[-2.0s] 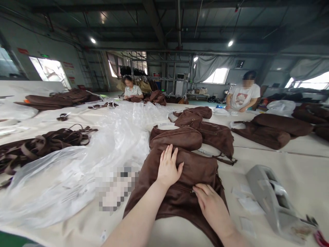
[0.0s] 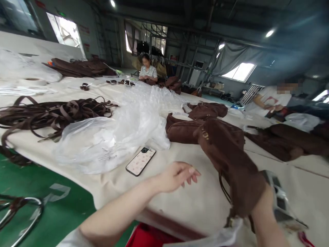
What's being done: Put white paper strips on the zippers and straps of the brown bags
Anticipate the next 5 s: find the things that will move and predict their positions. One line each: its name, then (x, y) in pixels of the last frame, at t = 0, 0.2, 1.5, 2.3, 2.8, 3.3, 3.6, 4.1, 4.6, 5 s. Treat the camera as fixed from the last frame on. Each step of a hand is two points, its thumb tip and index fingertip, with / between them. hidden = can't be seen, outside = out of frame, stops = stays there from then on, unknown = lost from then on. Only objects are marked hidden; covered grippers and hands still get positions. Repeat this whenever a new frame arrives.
brown leather bag: hidden (279, 154) (199, 163) (205, 168) (209, 171) (211, 169) (213, 169) (213, 168) (210, 167) (210, 165)
long white paper strip: hidden hidden hidden hidden hidden (187, 170) (180, 166) (182, 166) (190, 181) (192, 182)
left hand: (195, 172)/(199, 176) (189, 160)/(187, 163) (178, 150)/(173, 150) (133, 123)/(131, 118) (167, 121)/(167, 121) (204, 156)/(201, 160) (192, 148)/(190, 148) (197, 152)/(192, 156) (208, 182)/(201, 186) (211, 182)/(203, 189)

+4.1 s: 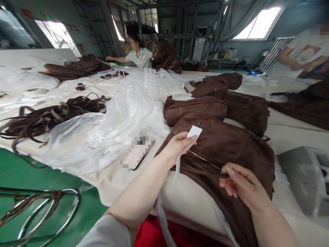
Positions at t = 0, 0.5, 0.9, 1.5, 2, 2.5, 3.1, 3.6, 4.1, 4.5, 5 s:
long white paper strip: (179, 156) (190, 176) (193, 177) (194, 178) (194, 175) (187, 186) (184, 185) (187, 202) (177, 192) (180, 192) (185, 187)
left hand: (198, 137)/(193, 142) (215, 176)/(206, 179) (219, 176)/(210, 183) (221, 182)/(206, 185) (222, 165)/(209, 176) (224, 180)/(207, 185) (217, 170)/(204, 175) (216, 174)/(201, 177) (215, 175)/(199, 176) (215, 174)/(202, 176) (219, 172)/(206, 176)
right hand: (226, 170)/(222, 179) (266, 166)/(267, 158) (262, 159)/(259, 155) (244, 158)/(244, 154) (241, 160)/(230, 154) (226, 174)/(212, 170) (229, 174)/(219, 168) (235, 167)/(229, 163) (225, 174)/(217, 167) (227, 172)/(215, 163) (228, 174)/(218, 174)

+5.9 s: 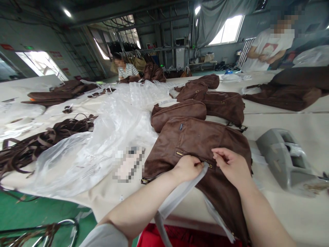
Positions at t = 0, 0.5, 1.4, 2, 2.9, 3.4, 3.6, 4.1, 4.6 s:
brown leather bag: (200, 150) (200, 151) (196, 150) (195, 150) (192, 154) stops
long white paper strip: (182, 191) (185, 191) (187, 195) (188, 198) (183, 193) (181, 193) (177, 194) (176, 197) (175, 196)
left hand: (204, 164)/(200, 173) (205, 163)/(203, 170) (205, 177)/(206, 174) (206, 175)/(208, 172) (202, 169)/(204, 177) (203, 169)/(205, 179) (204, 169)/(203, 182) (205, 170)/(202, 181) (205, 173)/(203, 185)
right hand: (215, 155)/(212, 151) (209, 173)/(207, 179) (206, 171)/(209, 175) (208, 167)/(211, 179) unknown

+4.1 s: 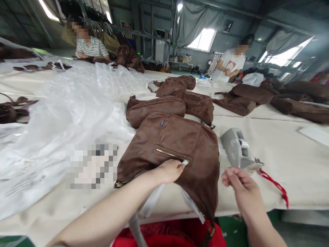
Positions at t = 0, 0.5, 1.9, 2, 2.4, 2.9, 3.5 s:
long white paper strip: (156, 196) (155, 195) (159, 202) (158, 206) (187, 166) (187, 166) (170, 207)
left hand: (184, 165)/(181, 175) (185, 168)/(182, 179) (184, 164)/(182, 171) (183, 168)/(182, 171) (183, 176)/(182, 174) (181, 177)/(182, 174) (187, 169)/(186, 176)
right hand: (227, 172)/(225, 174) (183, 168)/(185, 176) (186, 166)/(187, 175) (191, 164)/(188, 175) (187, 168)/(187, 178) (187, 168)/(188, 178) (188, 174)/(187, 184)

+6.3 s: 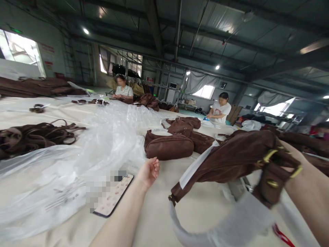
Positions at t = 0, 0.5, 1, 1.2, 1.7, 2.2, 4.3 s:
brown leather bag: (169, 145) (169, 145) (169, 145) (169, 145) (169, 145) (170, 146) (194, 197)
left hand: (157, 159)/(157, 162) (165, 165)/(164, 169) (168, 166)/(167, 170) (170, 169)/(169, 173) (173, 171)/(173, 177) (162, 170)/(167, 172) (175, 172)/(171, 171)

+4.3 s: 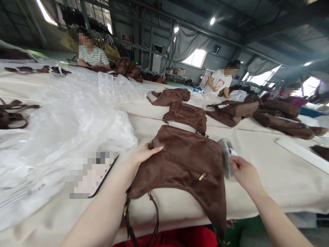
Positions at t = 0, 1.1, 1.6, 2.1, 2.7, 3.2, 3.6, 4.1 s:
brown leather bag: (182, 167) (178, 166) (170, 161) (166, 152) (171, 153) (168, 153) (170, 156) (171, 157)
small white paper piece: hidden hidden (208, 158) (178, 154) (176, 158) (170, 160) (170, 165) (172, 166)
left hand: (162, 146)/(158, 146) (190, 153)/(187, 157) (182, 146)/(179, 152) (181, 157)/(180, 158) (177, 159)/(177, 162) (169, 163)/(170, 164) (169, 168)/(171, 169) (173, 171)/(175, 171)
right hand: (231, 161)/(229, 160) (209, 183)/(203, 178) (211, 163)/(209, 162) (182, 158)/(180, 156) (184, 171)/(182, 172) (177, 159)/(177, 164) (179, 160)/(177, 162) (180, 163)/(177, 163)

